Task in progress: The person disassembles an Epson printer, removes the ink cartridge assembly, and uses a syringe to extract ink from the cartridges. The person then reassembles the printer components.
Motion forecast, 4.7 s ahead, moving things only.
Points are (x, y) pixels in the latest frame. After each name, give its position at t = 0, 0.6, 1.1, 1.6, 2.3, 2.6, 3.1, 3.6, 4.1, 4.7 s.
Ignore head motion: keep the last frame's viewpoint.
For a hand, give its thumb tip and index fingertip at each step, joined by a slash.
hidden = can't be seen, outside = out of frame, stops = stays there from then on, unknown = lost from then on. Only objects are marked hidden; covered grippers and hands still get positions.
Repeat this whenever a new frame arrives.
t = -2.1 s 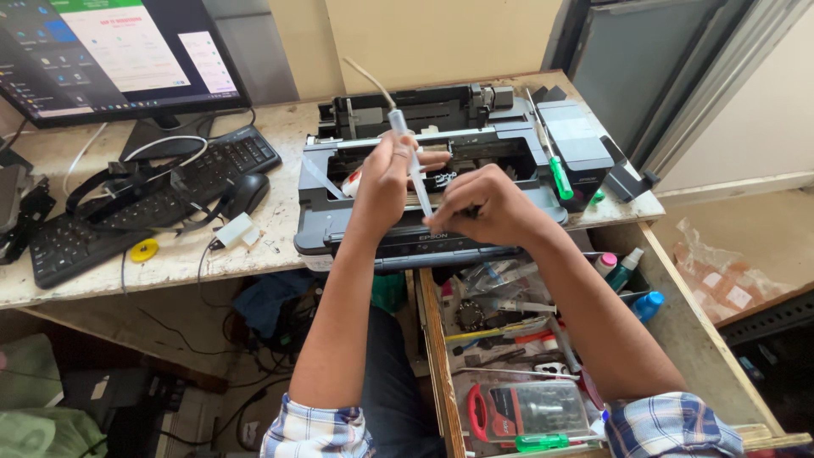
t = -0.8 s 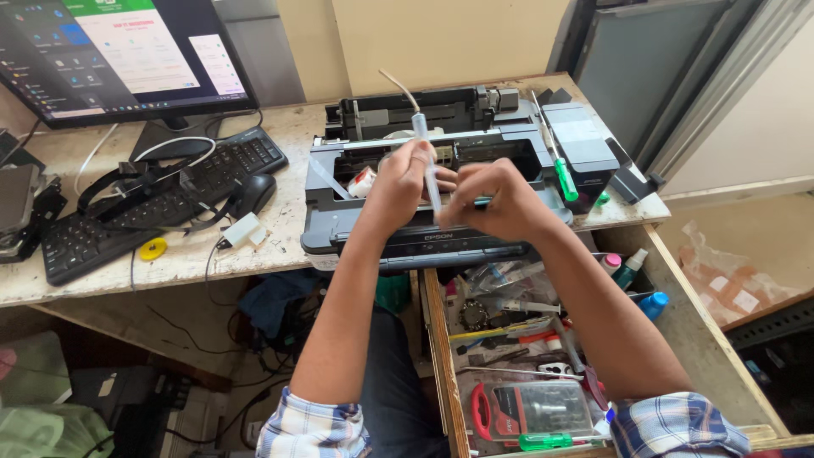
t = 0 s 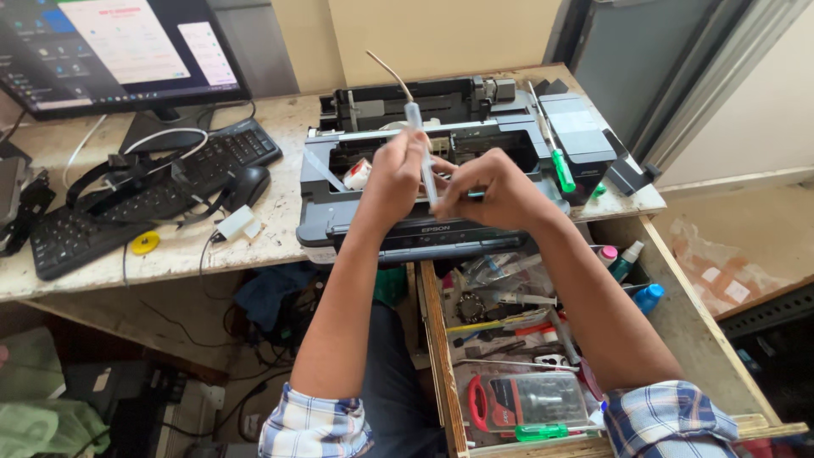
clear plastic syringe with tube: (421, 148) (425, 145) (417, 153) (414, 149) (395, 66) (405, 84) (409, 94) (415, 97) stops
left hand: (417, 132)/(429, 148) (427, 142)/(433, 156) (414, 134)/(431, 139) (420, 133)/(431, 129) (405, 76)/(411, 68) (411, 83)/(415, 76) (411, 89)/(415, 71) (419, 93)/(419, 76) (415, 97)/(416, 82) (415, 97)/(414, 84)
right hand: (442, 209)/(439, 207) (439, 190)/(438, 185) (461, 155)/(456, 148) (432, 98)/(417, 88) (432, 136)/(433, 127) (438, 139)/(444, 127) (444, 141)/(458, 134) (447, 143)/(459, 135) stops

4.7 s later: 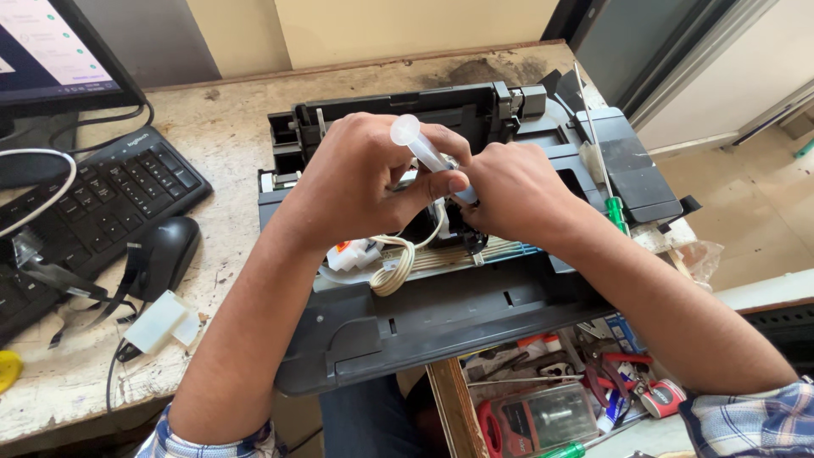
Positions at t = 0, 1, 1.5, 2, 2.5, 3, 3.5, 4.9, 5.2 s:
clear plastic syringe with tube: (435, 160) (431, 156) (474, 126) (469, 134) (477, 150) (471, 139) (467, 143) (481, 174) (482, 174)
long green-handled screwdriver: (608, 187) (608, 187) (608, 187) (608, 187) (608, 187) (602, 201) (690, 176) (641, 255) (641, 255)
left hand: (463, 184)/(461, 165) (470, 185)/(460, 169) (513, 115)/(505, 125) (428, 83)/(465, 141) (431, 105)/(473, 163) (437, 110)/(458, 180) (460, 108)/(436, 186) (493, 138)/(482, 137) (499, 142)/(482, 131)
right hand: (465, 206)/(478, 191) (460, 205)/(478, 196) (471, 211)/(472, 143) (638, 23)/(587, 65) (613, 154)/(641, 155) (605, 232)/(619, 194) (691, 194)/(690, 177) (562, 162)/(572, 124) (561, 163)/(572, 123)

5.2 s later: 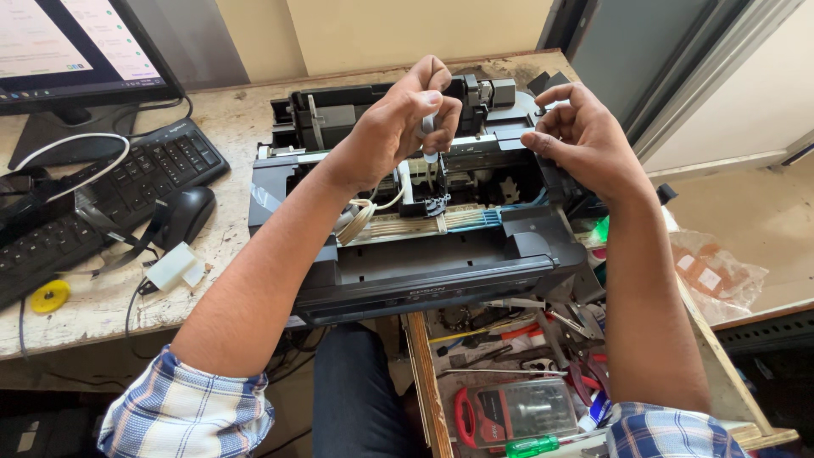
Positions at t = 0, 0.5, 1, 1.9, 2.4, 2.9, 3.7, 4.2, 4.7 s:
left hand: (437, 97)/(431, 94) (447, 116)/(439, 102) (449, 102)/(440, 97) (446, 135)/(441, 125) (447, 136)/(439, 129) (449, 137)/(431, 130) (449, 135)/(423, 130) (447, 127)/(418, 122) (450, 129)/(415, 123)
right hand: (526, 138)/(539, 104) (526, 137)/(541, 102) (525, 136)/(536, 111) (431, 185)/(436, 147) (429, 187)/(443, 166) (426, 184)/(442, 177) (423, 186)/(442, 166) (426, 183)/(443, 173) (431, 179)/(442, 177)

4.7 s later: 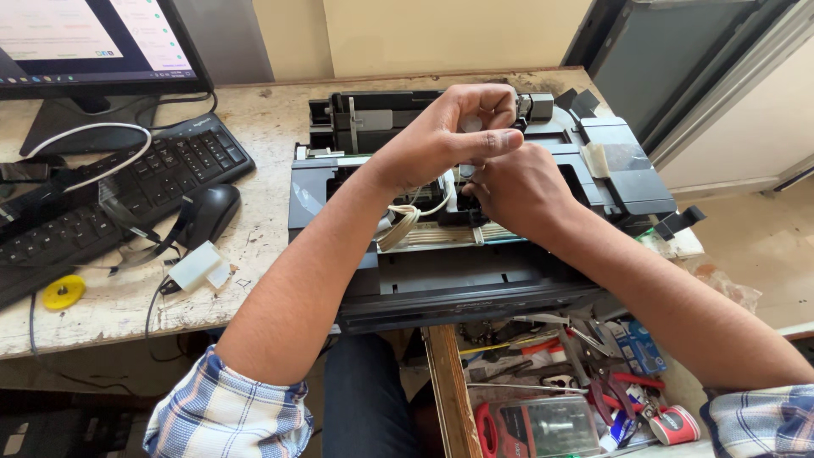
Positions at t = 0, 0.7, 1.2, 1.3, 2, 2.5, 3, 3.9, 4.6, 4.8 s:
clear plastic syringe with tube: (469, 142) (444, 112) (442, 105) (438, 106) (453, 113) (479, 112) (506, 114) (507, 96) (502, 107) (500, 116)
black printhead carriage: (467, 202) (470, 206) (520, 195) (523, 193) (474, 200) (460, 202) stops
left hand: (520, 141)/(477, 133) (481, 90)/(460, 96) (484, 85)/(460, 97) (485, 91)/(463, 99) (504, 106)/(471, 104) (488, 89)/(497, 88) (532, 134)/(548, 107) (489, 79)/(527, 117) (475, 65)/(504, 133) (475, 67)/(511, 134)
right hand: (470, 188)/(481, 186) (467, 185)/(493, 174) (535, 176)/(534, 161) (545, 176)/(545, 168) (486, 183)/(523, 176) (473, 154)/(504, 142) (482, 152)/(490, 125) (470, 183)/(493, 174) (474, 192)/(491, 172) (472, 191)/(487, 172)

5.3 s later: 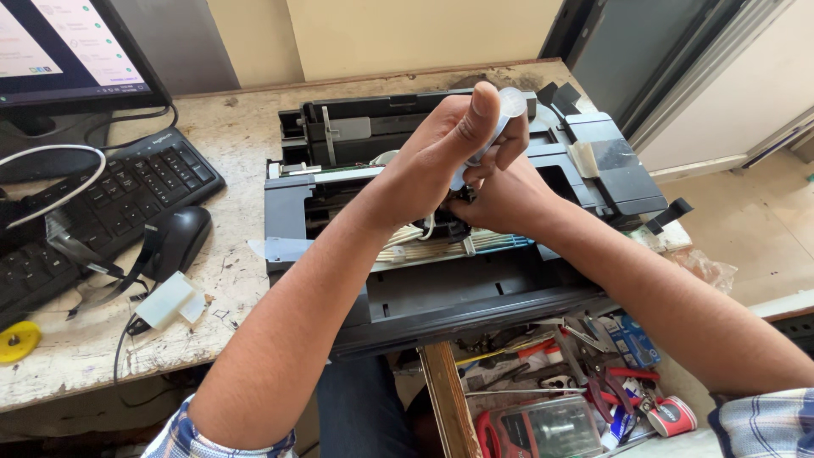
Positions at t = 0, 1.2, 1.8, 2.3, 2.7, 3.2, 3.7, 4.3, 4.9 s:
clear plastic syringe with tube: (490, 135) (494, 135) (471, 147) (463, 148) (474, 155) (484, 145) (485, 140) (478, 135) (484, 144)
left hand: (470, 100)/(498, 166) (482, 117)/(484, 169) (451, 100)/(454, 169) (493, 106)/(495, 131) (511, 116)/(506, 103) (515, 137)/(516, 105) (499, 146)/(511, 111) (525, 133)/(519, 112) (540, 151)/(518, 138)
right hand: (456, 205)/(467, 185) (444, 206)/(439, 160) (445, 217)/(460, 188) (453, 211)/(451, 168) (455, 215)/(462, 178) (452, 214)/(454, 166) (450, 214)/(449, 163) (457, 194)/(451, 159) (449, 209)/(443, 160)

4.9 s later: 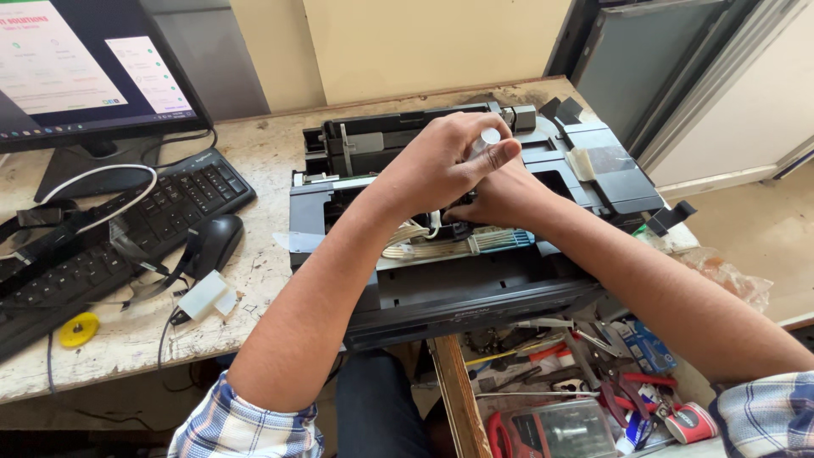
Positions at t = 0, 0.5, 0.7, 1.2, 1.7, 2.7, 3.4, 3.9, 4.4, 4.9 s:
clear plastic syringe with tube: (481, 150) (481, 148) (481, 146) (466, 126) (478, 130) (489, 109) (494, 128) (491, 139) (489, 140) (481, 138)
left hand: (524, 151)/(509, 143) (519, 149)/(509, 143) (520, 148)/(511, 139) (503, 124)/(505, 121) (511, 125)/(520, 120) (499, 115)/(509, 133) (477, 106)/(483, 159) (483, 108)/(487, 166) (478, 108)/(483, 169) (471, 109)/(474, 168)
right hand: (454, 212)/(447, 167) (454, 207)/(451, 178) (451, 210)/(449, 178) (445, 204)/(443, 172) (461, 168)/(457, 155) (453, 203)/(453, 171) (453, 206)/(461, 177) (457, 205)/(464, 188) (454, 206)/(454, 187) (458, 208)/(463, 195)

